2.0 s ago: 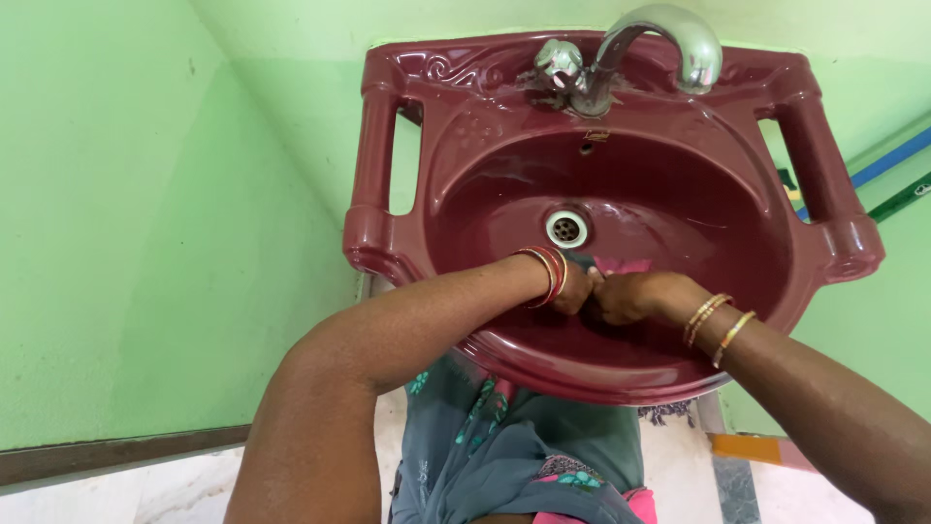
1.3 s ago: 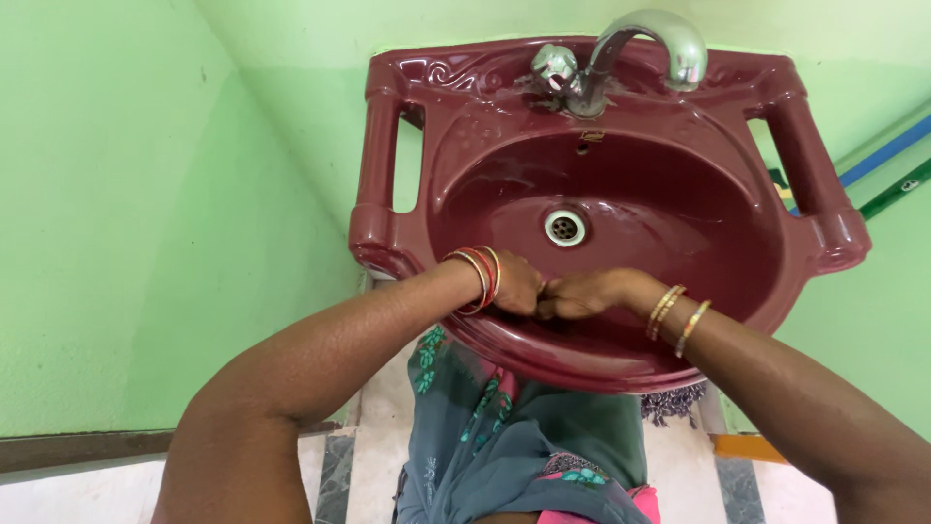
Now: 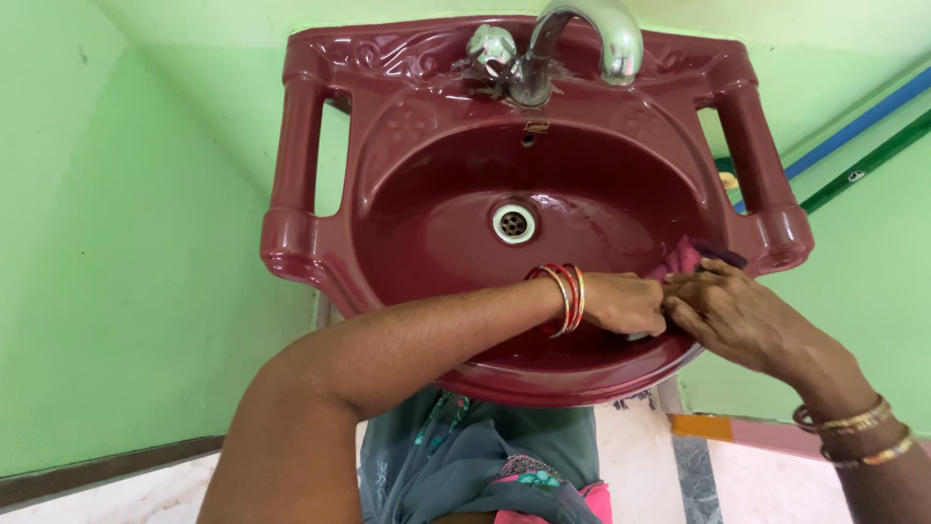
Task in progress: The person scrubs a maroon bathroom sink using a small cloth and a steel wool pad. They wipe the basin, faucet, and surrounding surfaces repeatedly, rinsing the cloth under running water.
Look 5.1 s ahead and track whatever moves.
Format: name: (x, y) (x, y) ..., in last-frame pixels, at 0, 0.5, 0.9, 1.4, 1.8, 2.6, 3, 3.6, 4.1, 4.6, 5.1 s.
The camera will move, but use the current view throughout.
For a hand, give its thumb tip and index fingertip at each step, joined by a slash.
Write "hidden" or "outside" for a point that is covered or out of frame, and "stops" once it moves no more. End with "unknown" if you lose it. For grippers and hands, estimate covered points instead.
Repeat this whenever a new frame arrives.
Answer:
pink and dark green cloth: (681, 266) (649, 297) (659, 259) (618, 275) (642, 248) (621, 250) (583, 240) (603, 235) (558, 251) (589, 217) (551, 236)
left hand: (656, 329)/(628, 331) (611, 348)/(583, 347) (640, 321)/(623, 323) (592, 329)/(579, 322) (619, 312)/(607, 310) (594, 312)/(584, 310) (565, 297)/(553, 294) (577, 295)/(570, 293) (535, 299)/(531, 294) (560, 287)/(554, 279) (536, 300)/(525, 290)
right hand: (667, 311)/(674, 316) (633, 325)/(635, 333) (646, 293)/(660, 301) (606, 310)/(616, 312) (629, 290)/(626, 265) (614, 291)/(621, 278) (603, 282)/(568, 248) (604, 274)/(582, 246) (577, 285)/(577, 283) (584, 258)/(570, 236) (552, 289)/(540, 261)

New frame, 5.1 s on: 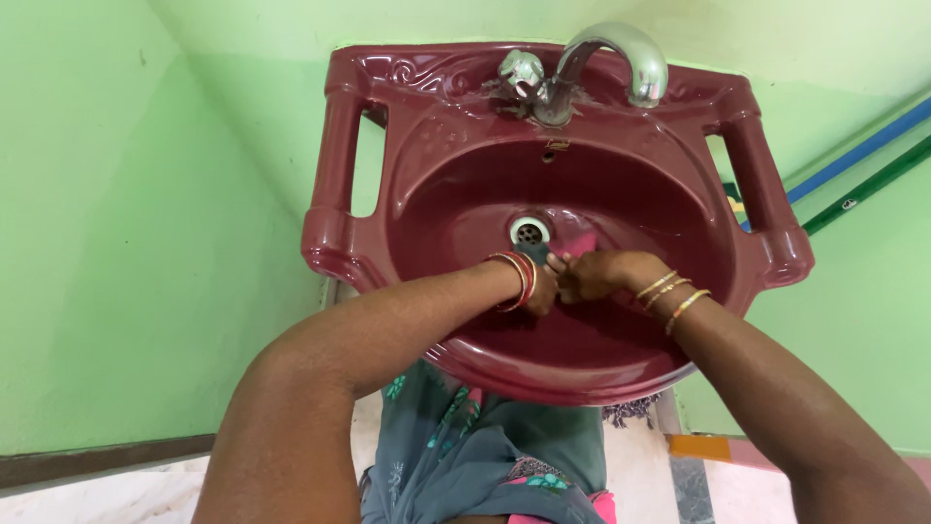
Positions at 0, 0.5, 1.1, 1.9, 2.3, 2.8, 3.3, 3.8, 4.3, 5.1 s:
pink and dark green cloth: (563, 250) (653, 302) (705, 230) (694, 217) (660, 243) (667, 216) (649, 240) (633, 214) (632, 246) (606, 221)
left hand: (545, 312)/(535, 302) (639, 348)/(608, 344) (704, 319)/(679, 313) (683, 300)/(667, 307) (652, 321)/(645, 323) (672, 302)/(662, 303) (658, 313)/(642, 300) (640, 293)/(633, 280) (642, 313)/(630, 312) (609, 286)/(601, 277)
right hand: (563, 300)/(551, 274) (642, 328)/(643, 329) (699, 274)/(687, 259) (688, 263)/(677, 241) (662, 283)/(651, 260) (671, 256)/(660, 232) (647, 280)/(643, 257) (641, 259)/(628, 233) (637, 281)/(628, 263) (612, 261)/(598, 239)

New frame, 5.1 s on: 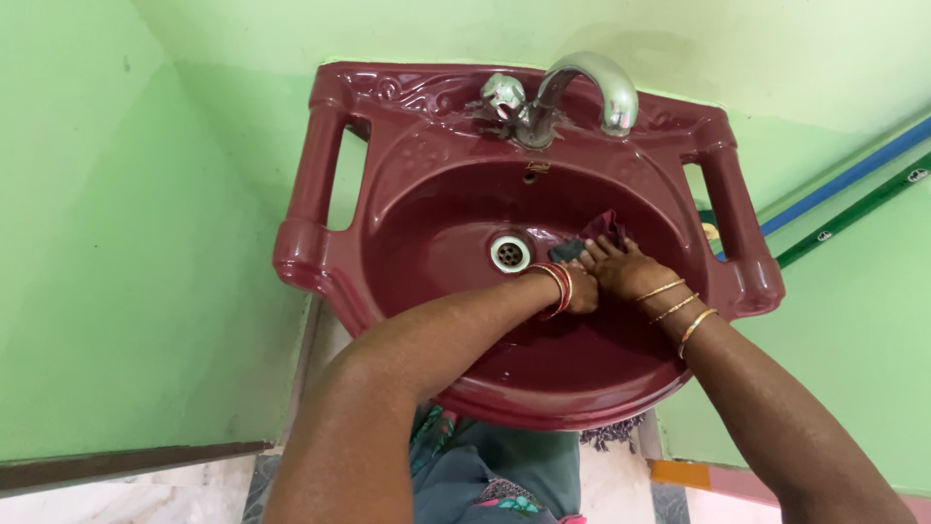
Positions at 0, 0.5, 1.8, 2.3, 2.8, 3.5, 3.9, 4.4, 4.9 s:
pink and dark green cloth: (592, 240) (619, 280) (570, 261) (567, 233) (555, 267) (560, 273) (555, 272) (564, 222) (595, 300)
left hand: (594, 306)/(587, 296) (610, 341)/(609, 333) (547, 309)/(546, 294) (538, 284)/(544, 261) (537, 310)/(544, 298) (523, 310)/(530, 304) (528, 305)/(544, 293) (542, 272)/(549, 248) (557, 298)/(557, 299)
right hand: (597, 281)/(584, 258) (620, 319)/(617, 303) (577, 295)/(575, 285) (572, 286)/(548, 249) (562, 303)/(572, 291) (569, 325)/(564, 291) (571, 312)/(565, 300) (573, 268)/(555, 233) (586, 293)/(587, 276)

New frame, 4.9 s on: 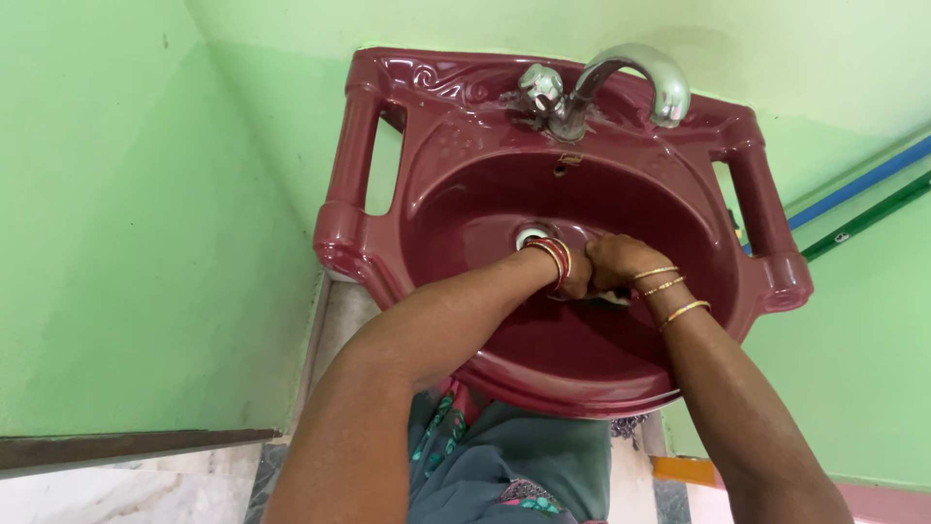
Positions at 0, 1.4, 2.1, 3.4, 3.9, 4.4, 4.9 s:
pink and dark green cloth: (608, 294) (582, 224) (607, 309) (637, 254) (633, 231) (626, 199) (667, 208)
left hand: (570, 291)/(569, 292) (558, 301)/(563, 268) (603, 312)/(595, 310) (612, 326)/(624, 283) (618, 319)/(612, 275) (647, 272)/(627, 249) (654, 298)/(646, 239)
right hand: (601, 287)/(602, 269) (593, 262)/(579, 239) (640, 302)/(641, 298) (631, 288)/(645, 277) (636, 270)/(625, 247) (630, 244)/(613, 217) (670, 254)/(649, 227)

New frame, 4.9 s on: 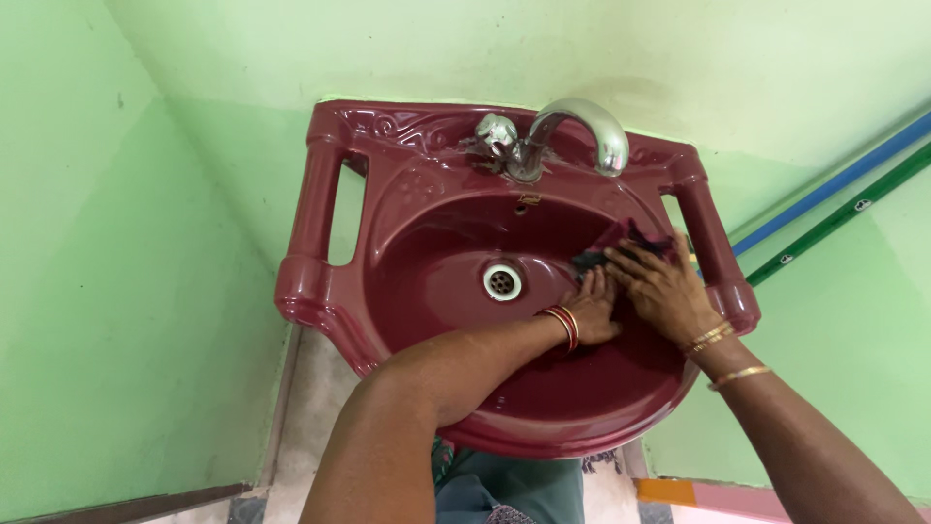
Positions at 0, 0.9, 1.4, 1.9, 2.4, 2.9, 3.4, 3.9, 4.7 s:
pink and dark green cloth: (624, 246) (589, 208) (647, 238) (611, 201) (650, 244) (633, 222) (648, 244) (692, 310) (701, 313)
left hand: (620, 331)/(609, 275) (612, 294)/(584, 234) (628, 327)/(631, 270) (594, 266)/(598, 214) (602, 298)/(636, 252) (603, 276)/(623, 227) (624, 310)/(639, 251) (657, 360)/(681, 311) (668, 366)/(689, 317)
right hand: (630, 290)/(609, 265) (610, 242)/(569, 226) (643, 281)/(630, 244) (606, 228)/(604, 198) (661, 281)/(652, 239) (649, 253)/(635, 220) (654, 275)/(650, 242) (689, 347)/(695, 311) (692, 347)/(705, 319)

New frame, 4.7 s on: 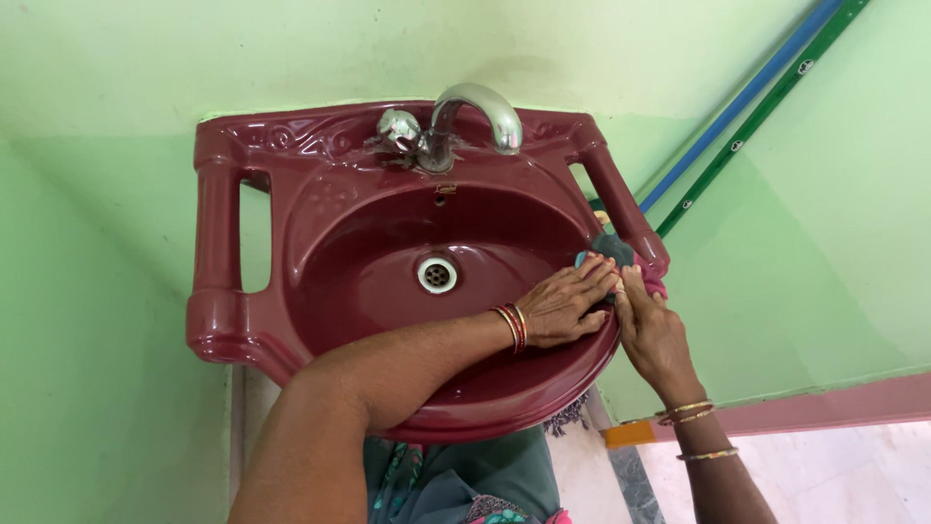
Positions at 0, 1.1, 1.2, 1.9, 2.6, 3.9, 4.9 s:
pink and dark green cloth: (621, 262) (549, 176) (550, 175) (507, 153) (560, 154) (568, 123) (588, 109)
left hand: (600, 318)/(612, 268) (530, 237)/(537, 182) (528, 241)/(537, 181) (503, 199)/(507, 161) (538, 183)/(534, 179) (561, 155)/(558, 131) (579, 153)/(578, 122)
right hand: (618, 296)/(626, 267) (547, 235)/(548, 178) (547, 236)/(546, 177) (520, 173)/(518, 161) (550, 177)/(546, 155) (570, 145)/(569, 126) (590, 127)/(591, 108)

